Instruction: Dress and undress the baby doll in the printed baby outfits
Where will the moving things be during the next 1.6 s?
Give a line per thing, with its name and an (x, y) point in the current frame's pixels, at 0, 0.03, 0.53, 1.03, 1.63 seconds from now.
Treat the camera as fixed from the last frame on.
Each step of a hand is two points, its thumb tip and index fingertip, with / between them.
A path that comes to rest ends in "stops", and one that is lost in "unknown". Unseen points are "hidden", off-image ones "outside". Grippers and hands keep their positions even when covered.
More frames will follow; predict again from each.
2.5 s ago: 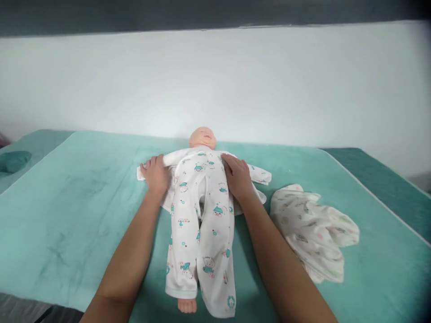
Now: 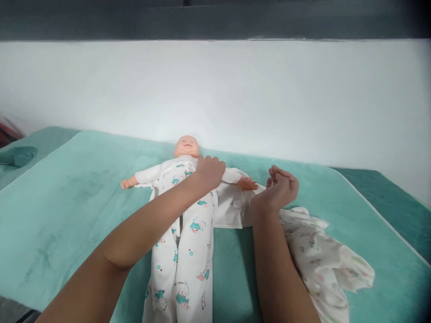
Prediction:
white baby pants with teal print: (183, 240) (183, 240) (177, 232) (175, 244) (177, 264)
left hand: (215, 174)/(219, 168) (215, 174)/(218, 169) (175, 172)/(174, 167) (181, 177)/(175, 187) (170, 186)/(163, 193)
right hand: (274, 177)/(278, 173) (271, 175)/(273, 170) (200, 180)/(199, 168) unknown

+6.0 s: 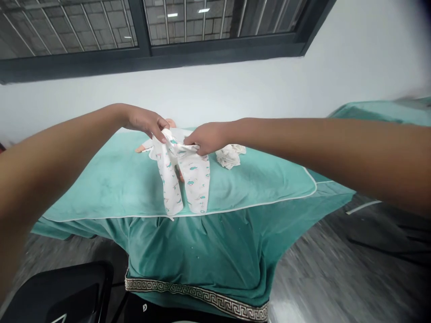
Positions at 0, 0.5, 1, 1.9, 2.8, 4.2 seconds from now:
baby doll: (176, 135) (176, 135) (176, 135) (176, 135) (176, 135) (114, 132)
white baby pants with teal print: (184, 170) (184, 167) (180, 167) (174, 145) (157, 179) (158, 180)
right hand: (198, 155)/(196, 151) (194, 154)/(196, 146) (195, 147)/(200, 142) (163, 111)/(172, 111) (162, 165)/(171, 162) (130, 131)/(138, 128)

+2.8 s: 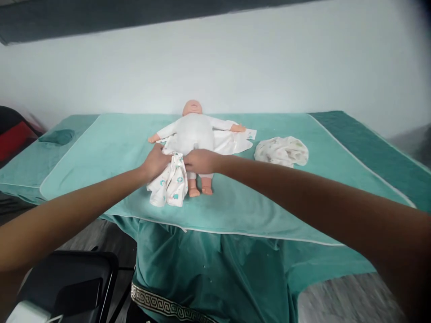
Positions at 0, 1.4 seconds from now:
baby doll: (195, 136) (136, 128)
left hand: (178, 158)/(168, 150) (129, 129)/(137, 138)
right hand: (179, 168)/(191, 165) (142, 112)/(152, 108)

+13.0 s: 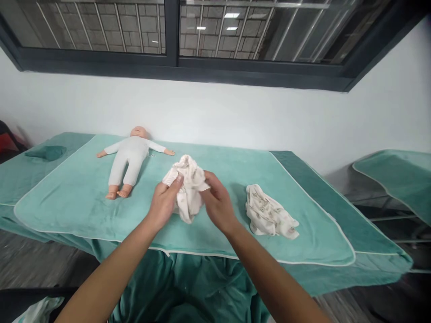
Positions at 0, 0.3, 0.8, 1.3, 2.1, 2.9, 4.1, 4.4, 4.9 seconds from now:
cream baby pants with pale green print: (187, 186) (191, 182) (184, 181) (187, 196) (182, 201) (194, 204) (194, 185) (193, 189) (191, 192)
left hand: (180, 175)/(184, 172) (162, 160)/(168, 156) (175, 158)/(170, 135) (185, 159)/(173, 165) (186, 166)/(193, 169) (187, 201)/(193, 192) (188, 161)/(187, 165) (193, 165)/(192, 164) (196, 162)/(193, 165)
right hand: (197, 184)/(193, 172) (223, 165)/(220, 158) (210, 161)/(210, 159) (209, 188)/(212, 181) (188, 173)/(184, 179) (196, 166)/(187, 174) unknown

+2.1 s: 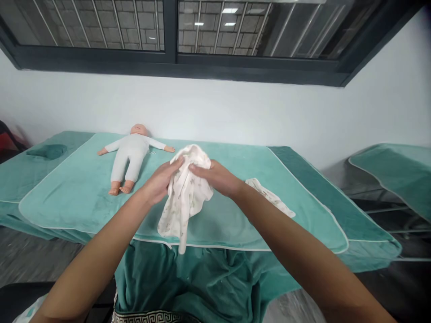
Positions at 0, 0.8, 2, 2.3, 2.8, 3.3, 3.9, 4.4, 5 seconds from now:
cream baby pants with pale green print: (185, 193) (195, 196) (195, 177) (194, 181) (192, 183) (198, 171) (196, 173) (192, 170) (192, 170)
left hand: (187, 159)/(194, 163) (189, 193)/(194, 185) (188, 157)/(187, 161) (193, 161)/(192, 160) (196, 157)/(193, 161) (193, 158)/(196, 161) (195, 165)/(197, 167) (188, 153)/(191, 157) (188, 154)/(191, 158)
right hand: (190, 165)/(185, 172) (197, 159)/(189, 168) unknown

